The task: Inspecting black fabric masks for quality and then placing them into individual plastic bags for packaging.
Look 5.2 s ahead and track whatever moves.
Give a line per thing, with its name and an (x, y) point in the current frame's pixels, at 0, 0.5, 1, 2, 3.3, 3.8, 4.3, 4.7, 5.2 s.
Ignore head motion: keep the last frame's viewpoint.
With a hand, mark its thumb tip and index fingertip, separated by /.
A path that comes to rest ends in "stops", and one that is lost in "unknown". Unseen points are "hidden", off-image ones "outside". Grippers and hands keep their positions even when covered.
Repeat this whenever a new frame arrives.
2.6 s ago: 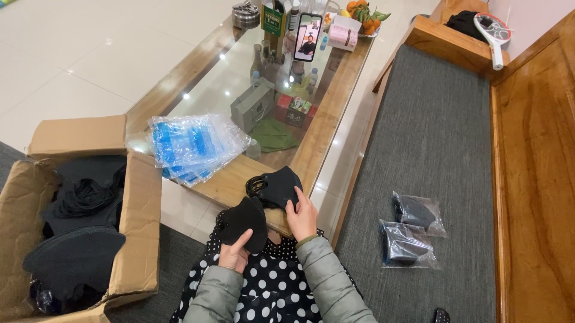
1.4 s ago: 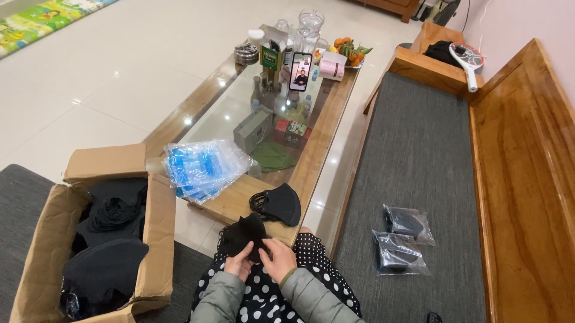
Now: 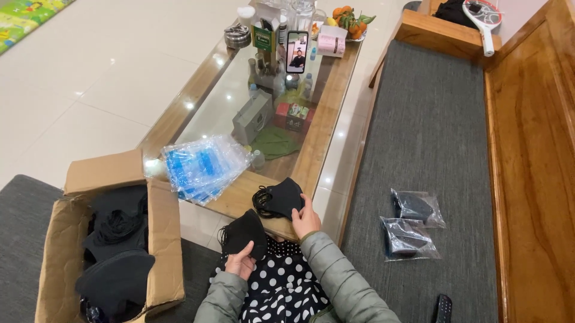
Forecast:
bunch of black fabric masks: (243, 233) (246, 234) (250, 225) (248, 227) (244, 225) (248, 220) (255, 226) (262, 230) (246, 229)
black fabric mask: hidden hidden hidden (256, 223) (281, 195) (283, 195) stops
left hand: (253, 243)/(253, 236) (253, 242)/(252, 233) (258, 231)/(251, 218) (264, 234)/(262, 223) (250, 232)/(246, 223) (252, 224)/(246, 217) (258, 232)/(258, 225) (267, 238)/(261, 225) (260, 234)/(257, 227)
right hand: (295, 209)/(300, 194) (293, 210)/(297, 195) (292, 207)/(298, 192) (271, 231)/(271, 227) (293, 206)/(296, 190) (293, 206)/(296, 190) (293, 205)/(296, 190) (280, 208)/(276, 201) (266, 225)/(268, 219)

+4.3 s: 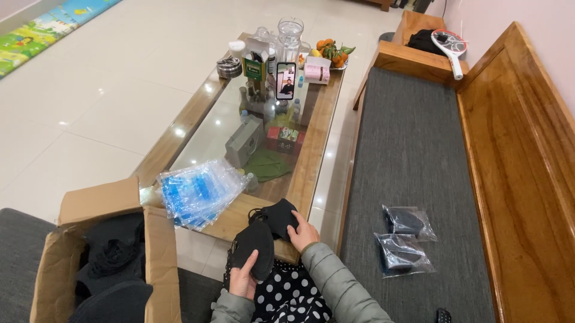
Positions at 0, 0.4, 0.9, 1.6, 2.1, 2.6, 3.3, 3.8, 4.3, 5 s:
bunch of black fabric masks: (253, 249) (260, 252) (244, 252) (236, 249) (234, 249) (239, 248) (245, 243) (250, 244) (246, 249) (234, 251)
black fabric mask: hidden hidden (255, 245) (264, 226) (278, 218) (278, 217) (278, 217) (277, 216) (279, 214) hidden
black fabric mask: hidden hidden hidden hidden hidden hidden hidden hidden (254, 239) (274, 211)
left hand: (256, 254)/(256, 247) (266, 260)/(259, 247) (259, 256)/(255, 249) (249, 252)/(240, 246) (243, 256)/(237, 250) (249, 256)/(244, 248) (252, 250)/(252, 252) (257, 249)/(246, 264) (259, 249)/(254, 259) (240, 256)/(228, 277)
right hand: (290, 226)/(292, 210) (277, 228)/(273, 222) (265, 246)/(266, 240) (278, 231)/(276, 231) (289, 228)/(293, 221) (282, 229)/(287, 211) (282, 229)/(287, 212) (279, 220)/(279, 208) (263, 239)/(265, 236) (284, 227)/(286, 229)

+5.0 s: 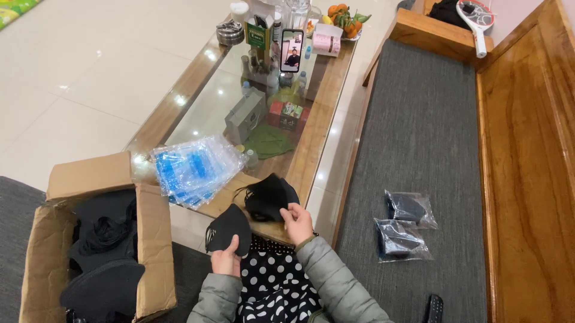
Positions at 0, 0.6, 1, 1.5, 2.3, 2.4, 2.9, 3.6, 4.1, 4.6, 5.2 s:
bunch of black fabric masks: (229, 231) (241, 230) (246, 231) (245, 229) (253, 227) (255, 232) (241, 230) (222, 230) (235, 228) (239, 226) (244, 223)
black fabric mask: hidden hidden hidden hidden hidden hidden (250, 222) (276, 198) stops
left hand: (236, 236)/(222, 256) (248, 236)/(237, 246) (253, 235)/(254, 237) (249, 233)/(241, 249) (260, 236)/(237, 251) (262, 238)/(238, 252) (252, 232)/(231, 252) (231, 236)/(218, 258) (241, 234)/(231, 245) (244, 232)/(244, 233) (248, 233)/(247, 223)
right hand: (282, 210)/(283, 212) (288, 213)/(290, 198) (288, 212)/(288, 199) (288, 212)/(289, 199) (271, 207)/(268, 197) (269, 210)/(267, 202) (261, 237)/(263, 238) (287, 209)/(292, 203) (286, 211)/(286, 192) stops

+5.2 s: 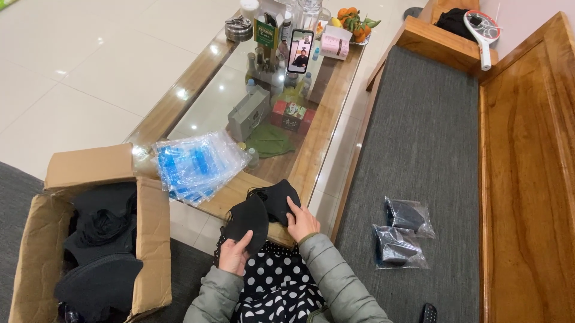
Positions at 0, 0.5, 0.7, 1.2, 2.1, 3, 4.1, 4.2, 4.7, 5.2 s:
bunch of black fabric masks: (246, 223) (247, 224) (251, 228) (243, 230) (223, 224) (243, 224) (260, 228) (260, 229) (240, 228) (224, 226)
black fabric mask: hidden hidden hidden (253, 221) (279, 198) (281, 199) (283, 196) (283, 196) (283, 196) hidden
black fabric mask: hidden hidden hidden hidden hidden hidden hidden hidden (249, 220) (277, 194)
left hand: (250, 234)/(248, 223) (253, 235)/(250, 225) (257, 237)/(254, 227) (255, 234)/(239, 246) (229, 232)/(229, 245) (246, 231)/(246, 231) (265, 242)/(256, 245) (266, 242)/(250, 249) (253, 234)/(231, 249) (231, 234)/(225, 249)
right hand: (289, 213)/(287, 196) (289, 210)/(288, 195) (281, 205)/(277, 196) (264, 223)/(265, 221) (288, 210)/(293, 205) (291, 213)/(293, 200) (272, 214)/(270, 205) (271, 214)/(270, 204) (260, 232)/(262, 226) (284, 209)/(290, 199)

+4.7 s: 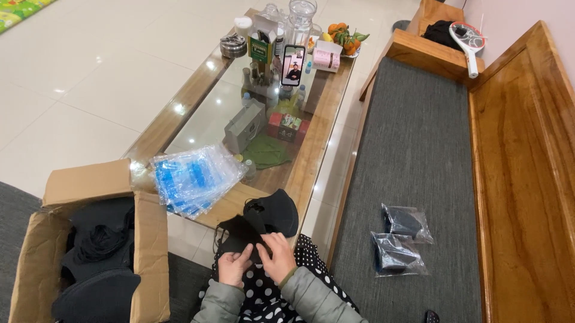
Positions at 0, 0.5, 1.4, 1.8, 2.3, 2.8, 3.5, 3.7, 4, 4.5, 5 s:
bunch of black fabric masks: (237, 240) (221, 238) (239, 235) (242, 235) (254, 239) (240, 240) (225, 238) (227, 239) (231, 238) (235, 237) (237, 236)
black fabric mask: (246, 231) (273, 204) (277, 208) (277, 209) (280, 205) (280, 205) hidden hidden hidden hidden hidden
black fabric mask: hidden hidden hidden hidden hidden (250, 232) (271, 202) (276, 208) stops
left hand: (251, 245)/(229, 261) (228, 246)/(223, 261) (245, 245)/(243, 240) (245, 243)/(242, 245) (257, 248)/(253, 239) (250, 244)/(247, 241) (229, 246)/(224, 250) (231, 247)/(227, 244) (235, 247)/(228, 240) (238, 245)/(233, 241) (240, 245)/(234, 240)
right hand: (258, 243)/(259, 237) (281, 219)/(287, 209) (286, 224)/(285, 207) (286, 223)/(285, 206) (271, 217)/(269, 207) (258, 241)/(261, 242) (283, 219)/(284, 216) (288, 220)/(291, 214) (287, 221)/(294, 205) (281, 221)/(284, 205) (281, 221)/(284, 205)

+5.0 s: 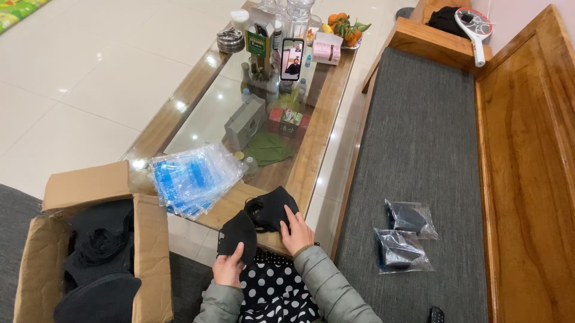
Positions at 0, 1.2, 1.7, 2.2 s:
bunch of black fabric masks: (238, 237) (244, 235) (242, 232) (274, 210)
right hand: (282, 221)/(285, 205) (276, 227)/(277, 216) (259, 235)/(259, 227) (286, 217)/(297, 206)

